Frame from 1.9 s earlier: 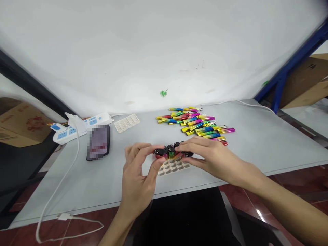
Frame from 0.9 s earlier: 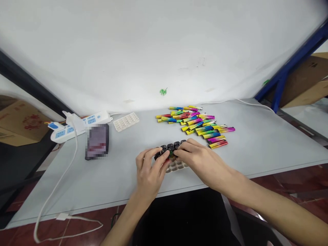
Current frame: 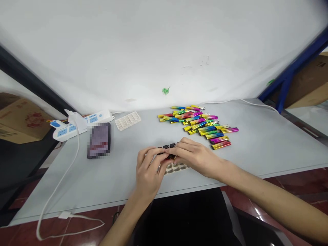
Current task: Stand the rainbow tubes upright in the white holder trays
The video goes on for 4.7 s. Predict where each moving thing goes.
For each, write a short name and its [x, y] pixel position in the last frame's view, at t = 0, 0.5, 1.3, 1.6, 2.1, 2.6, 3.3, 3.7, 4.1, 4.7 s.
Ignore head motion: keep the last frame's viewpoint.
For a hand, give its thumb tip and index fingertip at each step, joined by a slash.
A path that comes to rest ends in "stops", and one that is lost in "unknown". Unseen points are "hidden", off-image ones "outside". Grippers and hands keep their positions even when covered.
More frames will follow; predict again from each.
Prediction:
blue-gold tube: hidden hidden [174, 119] [157, 128] [161, 165] stops
bunch of rainbow tubes: hidden hidden [193, 121] [197, 119] [181, 170] [171, 172] [169, 167] [168, 171] [162, 171] [161, 169]
left hand: [168, 158]/[169, 156] [171, 160]/[172, 151] [172, 121]/[174, 118] [156, 130]/[153, 118] [158, 169]/[161, 159] [159, 169]/[163, 162] [155, 169]/[160, 159] [162, 177]/[165, 167] [161, 176]/[156, 170] [165, 170]/[153, 145]
right hand: [175, 158]/[166, 155] [197, 122]/[194, 120] [196, 123]/[195, 119] [200, 121]/[196, 116] [193, 172]/[181, 166] [183, 173]/[173, 172] [179, 167]/[170, 168] [177, 171]/[169, 173] [171, 169]/[165, 175] [217, 138]/[225, 133]

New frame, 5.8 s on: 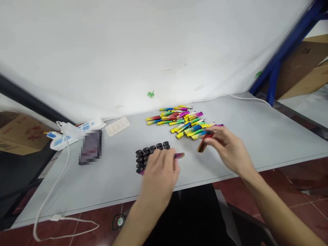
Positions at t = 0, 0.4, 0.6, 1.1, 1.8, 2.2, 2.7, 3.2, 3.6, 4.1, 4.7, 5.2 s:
red-gold tube: [204, 143] [172, 156] [171, 156] [168, 157] hidden hidden hidden hidden hidden hidden hidden hidden
red-gold tube: [178, 156] [160, 161] [161, 158] [154, 159] hidden hidden hidden hidden hidden hidden hidden hidden
blue-gold tube: hidden [198, 135] [198, 135] [197, 135] [205, 144] [175, 158] [164, 158] [162, 159] [162, 160] [162, 160] hidden hidden
blue-gold tube: hidden hidden hidden hidden [198, 129] [155, 133] [148, 167] [148, 165] [148, 165] [148, 163] hidden hidden
green-gold tube: hidden hidden hidden hidden hidden hidden [191, 134] [191, 134] [191, 135] [192, 136] [204, 141] [177, 159]
green-gold tube: hidden hidden hidden hidden hidden hidden hidden hidden hidden hidden [191, 130] [163, 130]
left hand: [174, 159]/[178, 153] [152, 168]/[162, 162] [152, 168]/[163, 158] [152, 164]/[154, 164] [192, 130]/[194, 127] [156, 137]/[159, 126] [149, 175]/[156, 168] [146, 174]/[151, 170] [143, 174]/[149, 169] [145, 174]/[150, 166] [188, 137]/[188, 132] [163, 131]/[167, 122]
right hand: [204, 139]/[205, 131] [172, 157]/[173, 152] [172, 158]/[171, 155] [199, 136]/[200, 133] [206, 143]/[200, 136] [181, 160]/[174, 152] [164, 158]/[160, 155] [163, 159]/[162, 158] [182, 137]/[179, 136] [199, 138]/[194, 134] [205, 141]/[202, 136] [180, 165]/[176, 157]

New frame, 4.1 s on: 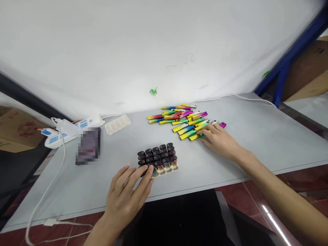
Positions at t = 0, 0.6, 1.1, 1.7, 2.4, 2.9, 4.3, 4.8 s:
white holder tray: [117, 125] [117, 125] [117, 125] [117, 125] [117, 125] [117, 125] [158, 137] [158, 134]
green-gold tube: [196, 137] [211, 143] [184, 163] [174, 166] stops
green-gold tube: hidden [195, 130] [170, 132] [167, 168] [166, 168] [166, 168] hidden hidden
left hand: [147, 177]/[154, 169] [192, 137]/[192, 132] [169, 133]/[174, 123] [155, 175]/[167, 169] [159, 172]/[166, 171] [143, 162]/[145, 151] [153, 136]/[157, 136] [153, 118]/[157, 114]
right hand: [203, 139]/[198, 135] [212, 143]/[208, 138] [187, 170]/[183, 161] [177, 171]/[176, 167] [190, 131]/[188, 128] [191, 131]/[187, 128] [176, 119]/[176, 117] [170, 123]/[164, 117]

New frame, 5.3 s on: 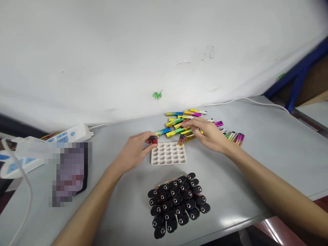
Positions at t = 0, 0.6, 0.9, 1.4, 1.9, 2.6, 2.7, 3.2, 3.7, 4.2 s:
blue-gold tube: [163, 132] [161, 132] [151, 123] [144, 146] [152, 146] [153, 145] stops
green-gold tube: hidden [176, 128] [195, 131] [184, 143] [188, 144] [181, 145] stops
gold tube: hidden hidden hidden hidden hidden hidden hidden [199, 138] [206, 132] [178, 139]
left hand: [156, 144]/[157, 141] [159, 133]/[160, 132] [149, 129]/[149, 127] [148, 149]/[147, 145] [149, 149]/[149, 142] [149, 148]/[149, 142] [149, 148]/[150, 142] [150, 149]/[151, 143] [151, 150]/[151, 149] [162, 121]/[163, 121]
right hand: [191, 130]/[180, 128] [177, 130]/[176, 127] [195, 133]/[196, 118] [184, 147]/[185, 139] [190, 148]/[188, 144] [187, 143]/[187, 143] [195, 136]/[192, 135] [196, 141]/[194, 138] [209, 129]/[207, 123] [175, 138]/[176, 137]

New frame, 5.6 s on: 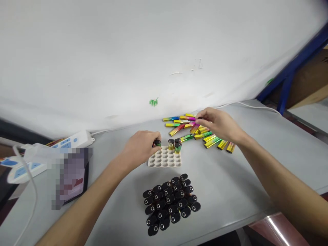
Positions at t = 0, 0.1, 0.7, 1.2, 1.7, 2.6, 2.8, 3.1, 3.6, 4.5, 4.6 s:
magenta-gold tube: [195, 128] [188, 128] [165, 144] stops
pair of blue and gold tubes: hidden hidden hidden hidden [180, 118] [171, 113] [153, 109] [131, 141] [134, 166] [145, 158] [145, 158]
pair of magenta-gold tubes: hidden hidden hidden hidden [188, 115] [196, 118] [196, 144] [194, 149] [195, 154] [171, 151] [171, 151]
left hand: [159, 147]/[158, 146] [159, 147]/[158, 147] [158, 148]/[156, 149] [164, 145]/[162, 138] [180, 120]/[180, 119] [171, 114]/[173, 111] [156, 112]/[156, 102] [132, 144]/[130, 123] [138, 170]/[134, 159] [149, 164]/[143, 154] [148, 164]/[142, 154]
right hand: [194, 122]/[194, 123] [189, 122]/[189, 122] [160, 145]/[159, 142] [164, 135]/[163, 128] [188, 116]/[188, 116] [197, 123]/[191, 116] [197, 147]/[190, 138] [198, 152]/[194, 147] [201, 156]/[194, 150] [175, 151]/[174, 152] [175, 150]/[174, 152]

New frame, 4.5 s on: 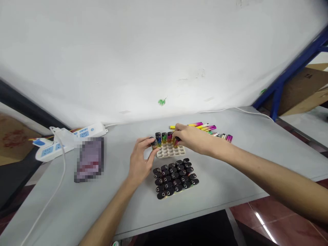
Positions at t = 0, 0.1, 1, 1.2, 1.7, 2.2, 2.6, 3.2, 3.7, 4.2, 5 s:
pair of blue and gold tubes: [154, 144] [154, 144] [158, 151] [158, 149] [158, 147] [160, 144] [162, 144] [164, 143] stops
pair of magenta-gold tubes: [176, 141] [176, 142] [176, 142] [174, 141] [167, 143] [168, 139] [169, 140] [170, 141] [170, 142] [177, 140] hidden
left hand: [157, 149]/[153, 140] [156, 150]/[152, 140] [159, 155]/[159, 146] [160, 155]/[159, 144] [160, 153]/[155, 142] [161, 147]/[160, 141] [165, 145]/[164, 140] [165, 146]/[166, 144] [162, 146]/[163, 143] [162, 143]/[163, 137] [167, 157]/[154, 131]
right hand: [179, 141]/[178, 143] [179, 141]/[178, 143] [179, 139]/[176, 141] [175, 140]/[176, 141] [165, 144]/[165, 141] [166, 138]/[165, 137] [164, 136]/[164, 136] [166, 137]/[167, 136] [167, 135]/[167, 140] [211, 125]/[212, 128] [168, 138]/[168, 135]

